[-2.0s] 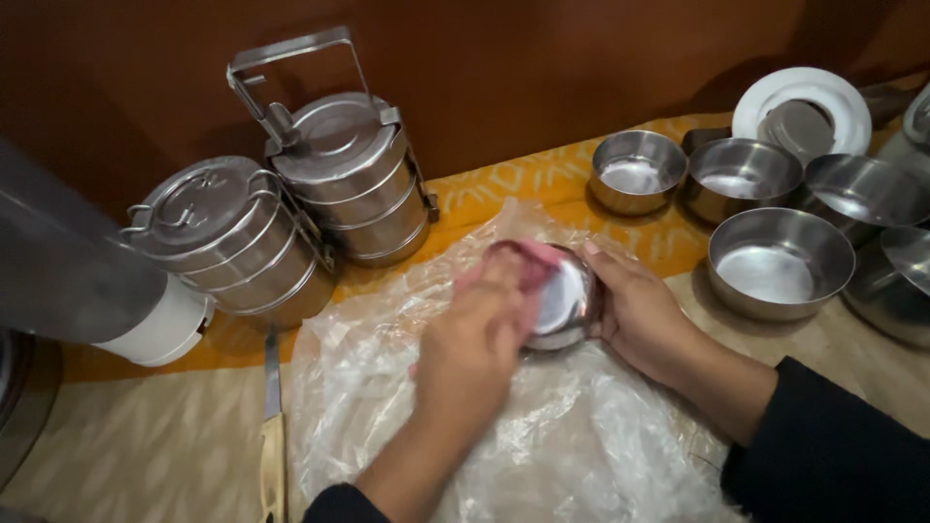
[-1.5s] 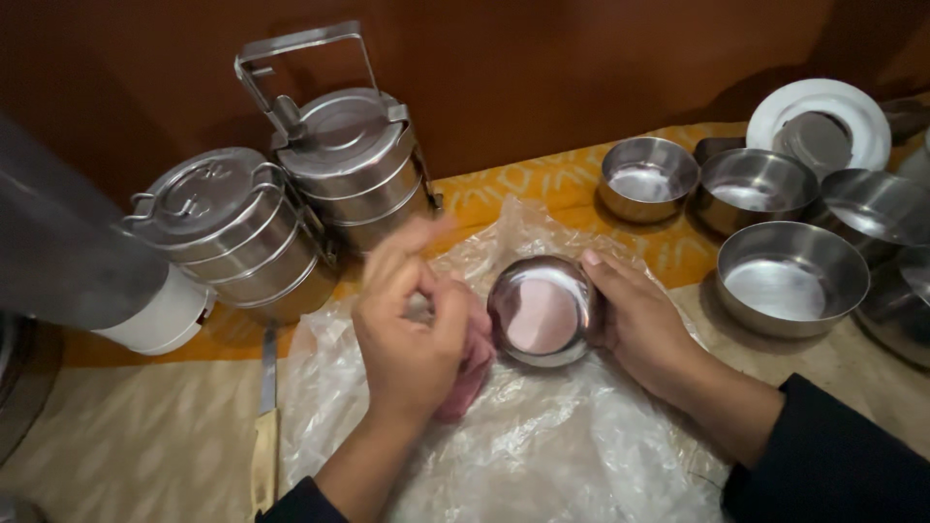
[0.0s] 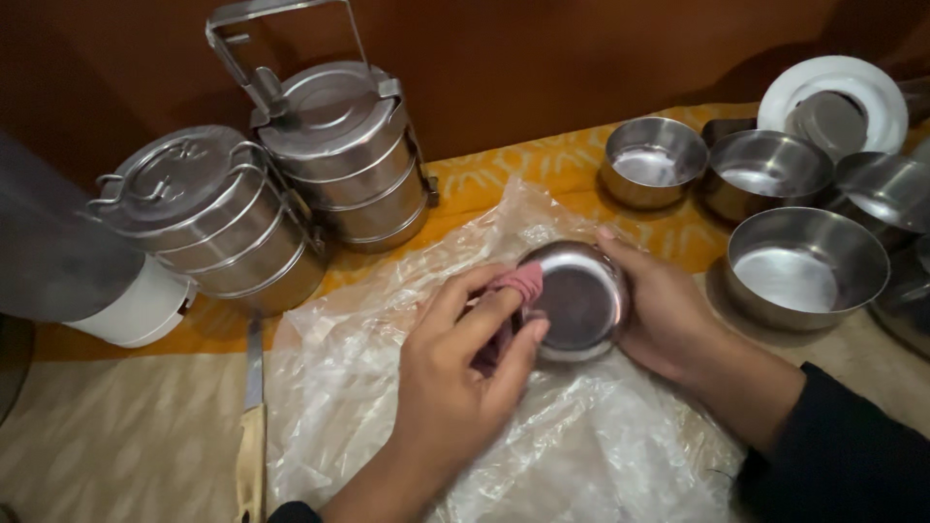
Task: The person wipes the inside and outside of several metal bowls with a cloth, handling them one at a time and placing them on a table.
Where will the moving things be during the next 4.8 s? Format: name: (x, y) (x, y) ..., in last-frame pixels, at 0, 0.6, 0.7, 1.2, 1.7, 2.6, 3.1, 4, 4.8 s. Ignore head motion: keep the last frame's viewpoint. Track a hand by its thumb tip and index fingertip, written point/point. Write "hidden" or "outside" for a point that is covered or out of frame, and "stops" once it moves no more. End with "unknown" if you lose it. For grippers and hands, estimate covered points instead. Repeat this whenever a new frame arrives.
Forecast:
small steel bowl: (571, 302) (544, 304) (529, 309) (544, 315) (554, 319) (579, 311) (568, 321) stops
pink cloth: (511, 295) (458, 291) (451, 298) (470, 296) (484, 303) (552, 339) (484, 338) (552, 350) (562, 361)
left hand: (538, 332)/(521, 289) (518, 358)/(479, 225) (498, 366)/(477, 232) (519, 377)/(493, 244) (537, 381)/(503, 261) (563, 399)/(561, 381) (489, 320)/(499, 318) (566, 375)/(569, 353) (573, 388)/(564, 383)
right hand: (608, 232)/(574, 242) (613, 270)/(579, 261) (582, 303)/(547, 270) (593, 260)/(542, 278) (594, 241)/(562, 270) (591, 237)/(556, 262) (596, 240)/(566, 262) (591, 246)/(564, 271) (587, 246)/(560, 276)

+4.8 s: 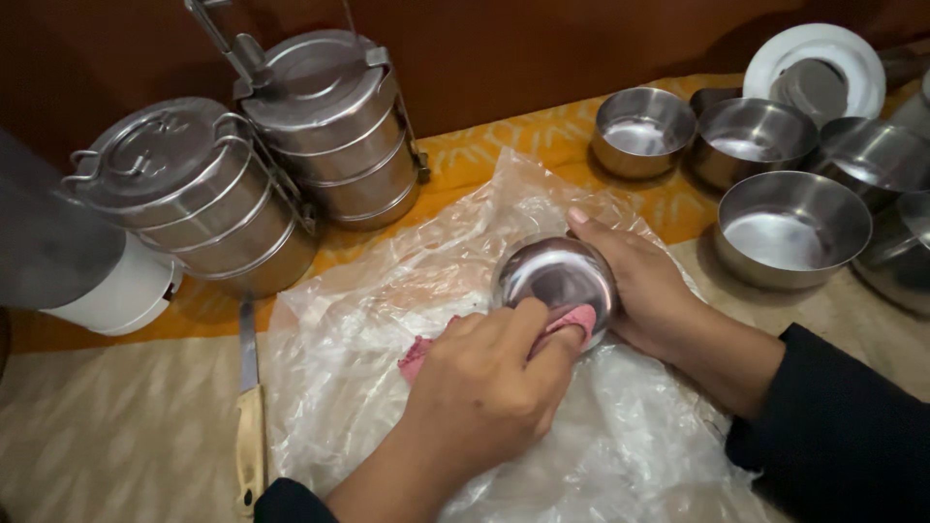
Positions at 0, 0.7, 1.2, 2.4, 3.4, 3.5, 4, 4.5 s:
small steel bowl: (558, 286) (556, 291) (553, 287) (558, 297) (555, 299) stops
pink cloth: (559, 325) (551, 309) (444, 357) (482, 278) (485, 287) stops
left hand: (571, 351)/(562, 347) (558, 332)/(562, 317) (583, 357)/(580, 340) (494, 284)/(494, 250) (541, 301)/(498, 255) (536, 295)/(498, 254) (536, 304)/(497, 259) (557, 329)/(494, 252)
right hand: (581, 215)/(554, 247) (574, 219)/(551, 254) (571, 217)/(552, 247) (580, 220)/(553, 240) (576, 214)/(552, 243) (577, 214)/(546, 247) (570, 236)/(534, 250) (569, 246)/(536, 260)

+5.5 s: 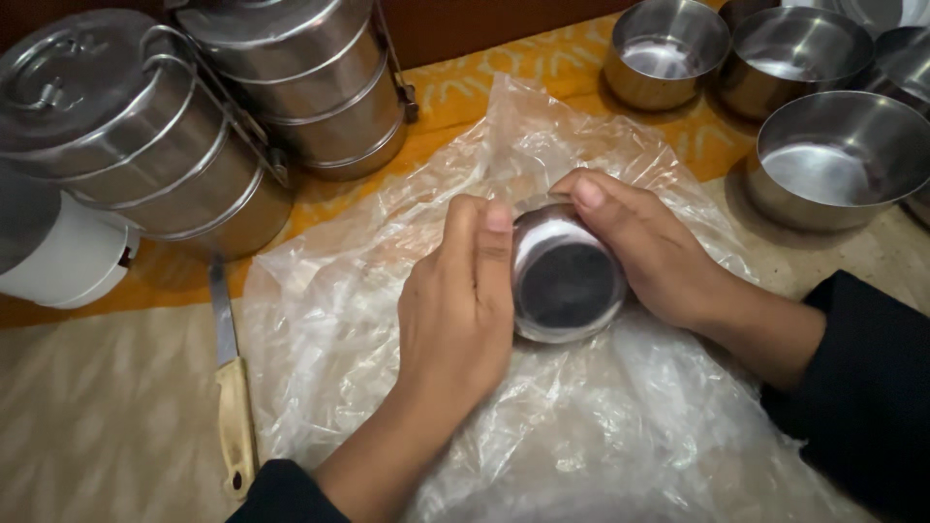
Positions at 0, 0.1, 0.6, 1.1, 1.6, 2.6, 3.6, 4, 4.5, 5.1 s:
small steel bowl: (565, 272) (566, 271) (567, 272) (560, 267) (556, 240) (585, 250) (583, 273) (537, 236) (582, 262) (585, 270)
pink cloth: hidden hidden hidden (460, 225) (462, 241) (564, 177) (534, 225) (463, 289) (545, 215) (558, 223)
left hand: (506, 212)/(501, 223) (491, 210)/(495, 227) (485, 210)/(496, 234) (476, 199)/(485, 194) (441, 186)/(446, 156) (575, 278)/(559, 195) (656, 375)/(614, 249) (406, 182)/(475, 201) (598, 294)/(595, 234) (621, 374)/(575, 284)
right hand: (588, 182)/(544, 221) (588, 182)/(545, 219) (586, 180)/(538, 222) (588, 174)/(541, 218) (637, 205)/(582, 193) (545, 331)/(529, 215) (538, 321)/(514, 268) (527, 314)/(515, 242) (530, 319)/(510, 247) (558, 320)/(525, 287)

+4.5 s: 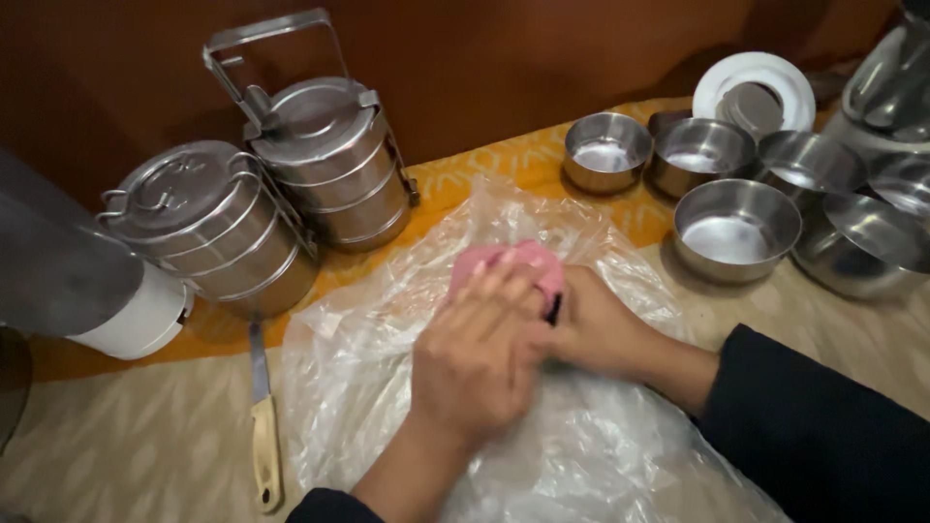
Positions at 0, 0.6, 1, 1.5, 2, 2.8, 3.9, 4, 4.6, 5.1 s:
small steel bowl: (548, 305) (550, 311) (501, 300) (543, 324) (512, 311) (498, 276) (553, 274) stops
pink cloth: (509, 272) (512, 276) (462, 332) (509, 296) (467, 333) (484, 374) (481, 299) (475, 274) (463, 281) (627, 270)
left hand: (543, 320)/(543, 283) (547, 362)/(530, 315) (436, 262)/(468, 252) (583, 397)/(555, 306) (440, 258)/(490, 260) (365, 275)/(505, 268) (409, 269)/(439, 230) (394, 236)/(397, 219) (394, 245)/(380, 179) (462, 272)/(458, 244)
right hand: (513, 349)/(498, 297) (533, 349)/(510, 326) (528, 351)/(505, 324) (531, 358)/(503, 312) (511, 367)/(507, 353) (513, 371)/(470, 309) (550, 326)/(536, 297) (581, 254)/(563, 254) (565, 259)/(550, 191) (650, 201)/(602, 199)

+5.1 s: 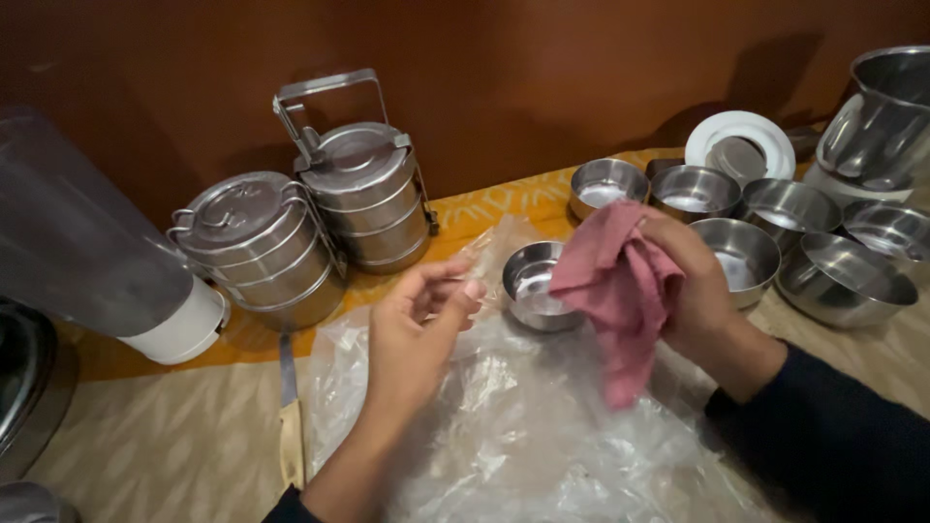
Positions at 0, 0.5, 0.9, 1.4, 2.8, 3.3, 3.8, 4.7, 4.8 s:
small steel bowl: (543, 285) (543, 285) (556, 281) (532, 232) (496, 311) (434, 310) (447, 296) (457, 307) (459, 302)
pink cloth: (618, 288) (639, 220) (563, 328) (554, 289) (489, 318) (459, 302) (441, 314) (453, 339) (456, 341)
left hand: (474, 286)/(471, 263) (507, 328)/(505, 300) (538, 267)/(518, 243) (418, 264)/(479, 263) (445, 279)/(490, 286) (381, 278)/(447, 254) (380, 274)/(450, 279) (395, 285)/(468, 284) (402, 281)/(464, 279)
right hand: (637, 228)/(596, 225) (647, 202)/(631, 177) (563, 326)/(561, 312) (572, 297)/(551, 280) (455, 434)/(512, 372) (472, 292)/(457, 267) (422, 436)/(435, 340) (467, 396)/(455, 330) (460, 381)/(457, 336)

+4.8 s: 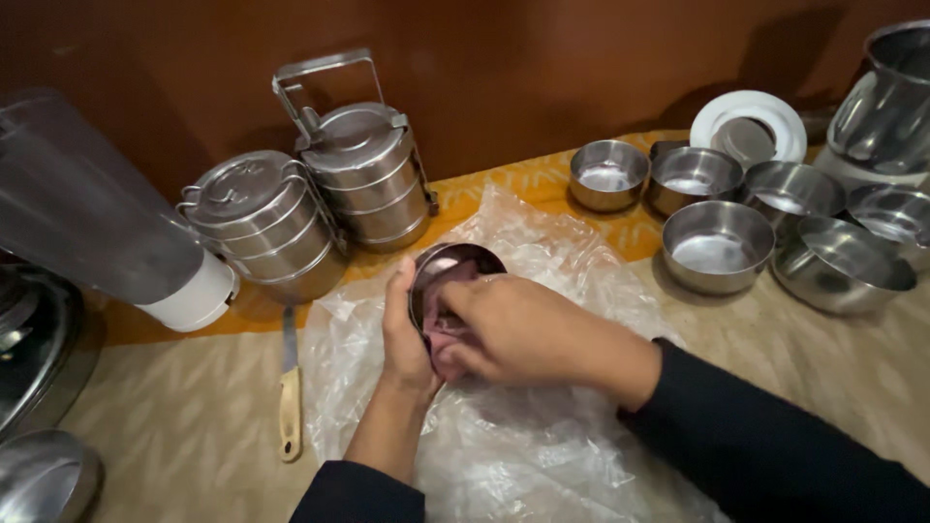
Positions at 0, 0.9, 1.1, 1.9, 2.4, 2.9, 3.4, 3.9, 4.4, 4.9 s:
small steel bowl: (455, 283) (457, 296) (450, 285) (456, 295) (433, 289) (439, 289) (421, 280) (431, 280) (428, 285) (423, 281)
pink cloth: (449, 320) (440, 321) (440, 331) (440, 328) (484, 274) (437, 309) (403, 299) (422, 302) (420, 317) (428, 322)
left hand: (399, 262)/(460, 261) (402, 266)/(448, 266) (395, 271)/(437, 269) (399, 272)/(457, 267) (367, 265)/(437, 252) (376, 271)/(422, 258) (352, 266)/(387, 283) (365, 260)/(410, 268) (366, 261)/(418, 262) (360, 256)/(423, 249)
right hand: (452, 357)/(451, 315) (467, 351)/(448, 337) (457, 358)/(413, 320) (473, 346)/(472, 330) (483, 305)/(472, 268) (459, 344)/(435, 306) (454, 375)/(382, 307) (478, 352)/(418, 310) (461, 350)/(433, 323) (465, 328)/(423, 292)

